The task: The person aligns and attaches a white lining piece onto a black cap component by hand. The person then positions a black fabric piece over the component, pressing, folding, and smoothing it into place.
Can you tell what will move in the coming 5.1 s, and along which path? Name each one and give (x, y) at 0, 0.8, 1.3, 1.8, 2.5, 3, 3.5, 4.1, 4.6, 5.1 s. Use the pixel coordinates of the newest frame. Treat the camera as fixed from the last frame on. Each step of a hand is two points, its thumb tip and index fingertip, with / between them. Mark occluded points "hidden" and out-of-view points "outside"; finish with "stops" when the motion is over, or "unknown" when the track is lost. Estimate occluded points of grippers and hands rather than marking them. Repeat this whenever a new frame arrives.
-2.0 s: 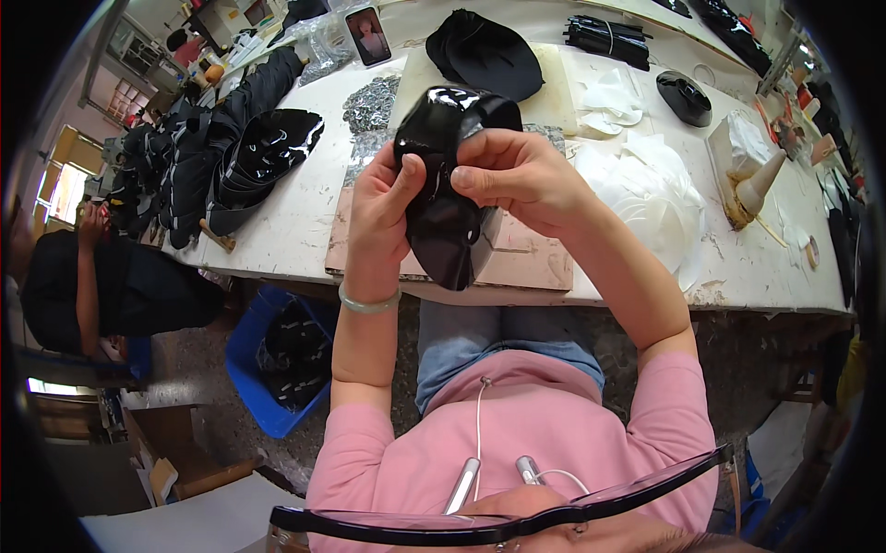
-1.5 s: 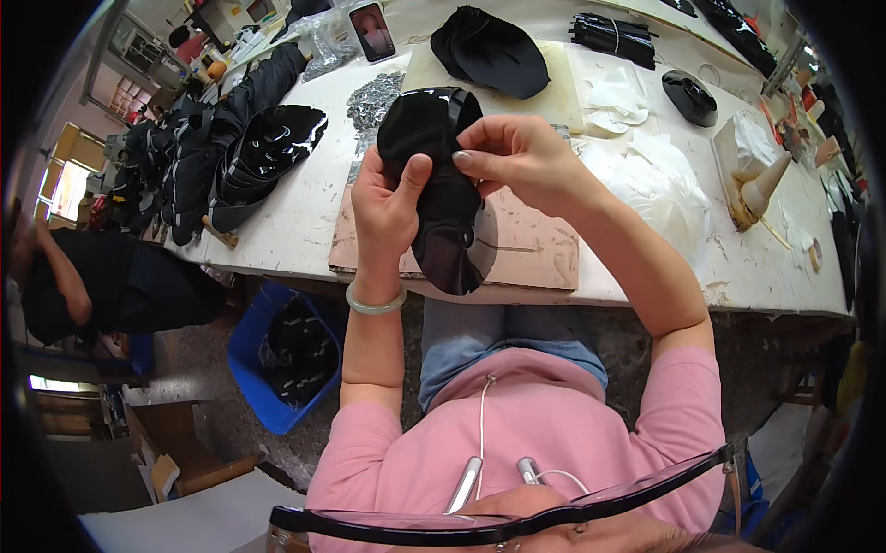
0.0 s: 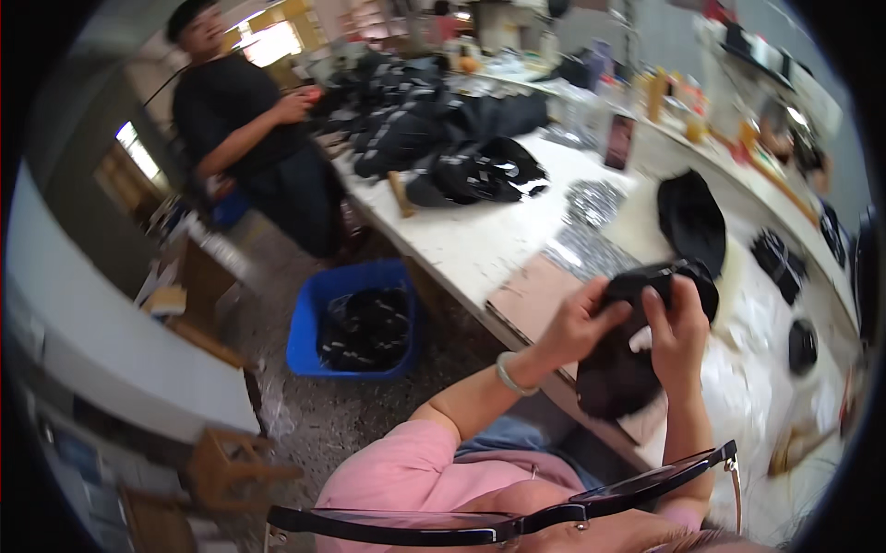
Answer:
glossy black fabric-lined cap component: (634, 329) (633, 324) (612, 345) (589, 345) (581, 334) (612, 316) (539, 328) (588, 359) (623, 311) (607, 330)
left hand: (624, 310)/(624, 294) (600, 302)/(600, 291) (609, 289)/(597, 282) (597, 293)/(587, 299) (566, 294)/(563, 280) (581, 275)/(578, 268) (586, 298)/(588, 292) (567, 255)/(600, 275) (564, 308)/(594, 291) (544, 323)/(571, 315)
right hand: (648, 295)/(656, 285) (647, 294)/(642, 301) (678, 273)/(673, 267) (610, 316)/(617, 298) (603, 329)/(588, 311) (705, 288)/(715, 270) (590, 324)/(598, 322) (652, 313)/(645, 304) (615, 360)/(623, 346) (613, 387)/(618, 375)

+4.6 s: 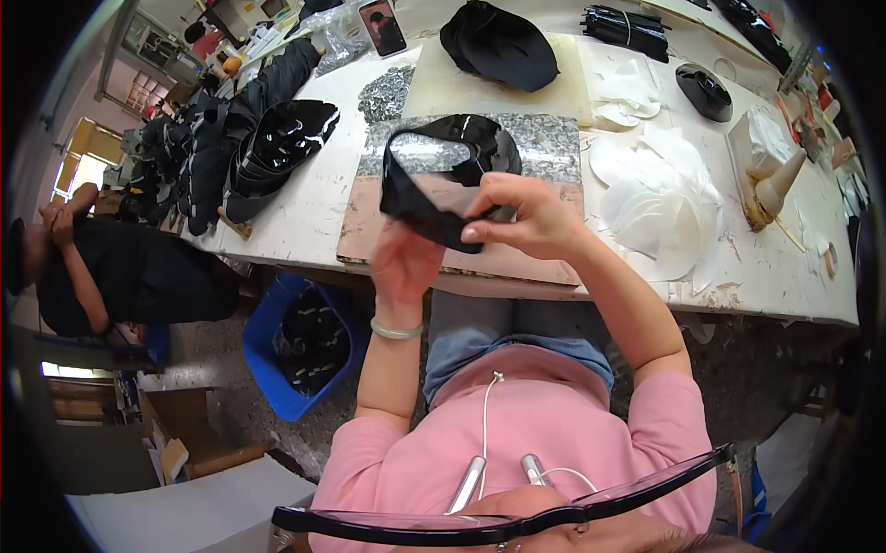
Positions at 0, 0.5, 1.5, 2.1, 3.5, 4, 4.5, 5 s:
glossy black fabric-lined cap component: (447, 180) (445, 208) (447, 222) (448, 227) (445, 182) (482, 206) stops
left hand: (383, 219)/(407, 180) (381, 245)/(400, 218) (422, 263)/(430, 233) (466, 272)/(461, 241) (407, 231)/(412, 209) (482, 297)/(497, 252) (473, 249)/(462, 209) (481, 301)/(467, 234)
right hand: (471, 232)/(472, 213) (490, 260)/(489, 244) (492, 285)/(488, 274) (518, 273)/(523, 266) (587, 260)/(578, 206) (517, 264)/(511, 237) (511, 237)/(506, 203) (502, 260)/(504, 198)

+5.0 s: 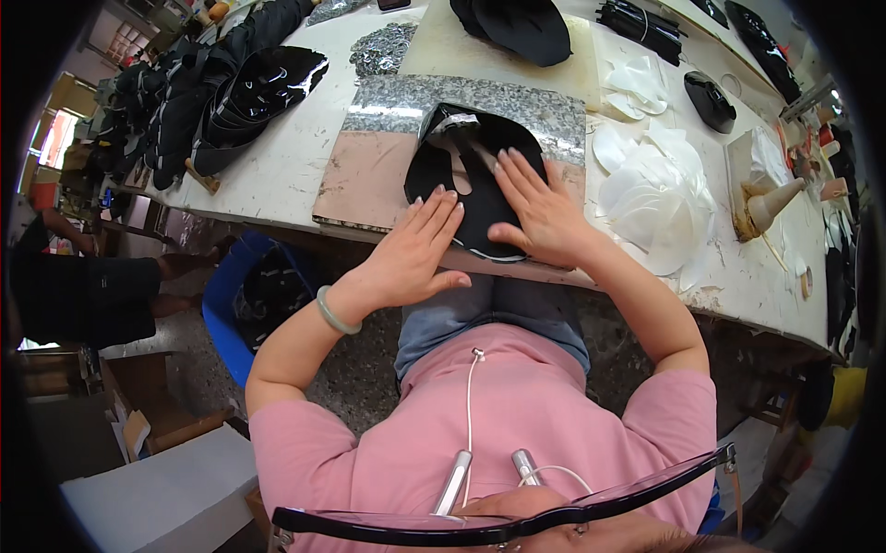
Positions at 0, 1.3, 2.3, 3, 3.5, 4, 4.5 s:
glossy black fabric-lined cap component: (473, 180) (463, 160) (530, 115) (510, 120) (489, 155) (474, 124) (466, 122)
left hand: (465, 276)/(457, 204) (414, 100)/(430, 112) (499, 130)/(510, 115) (513, 150)/(512, 133) (463, 125)/(476, 126) (478, 143)/(460, 106) (477, 151)/(448, 100)
right hand: (491, 234)/(500, 170) (526, 198)/(520, 179) (580, 96)/(557, 74) (558, 133)/(545, 71) (541, 110)/(510, 90) (518, 139)/(508, 102) (522, 157)/(515, 119)

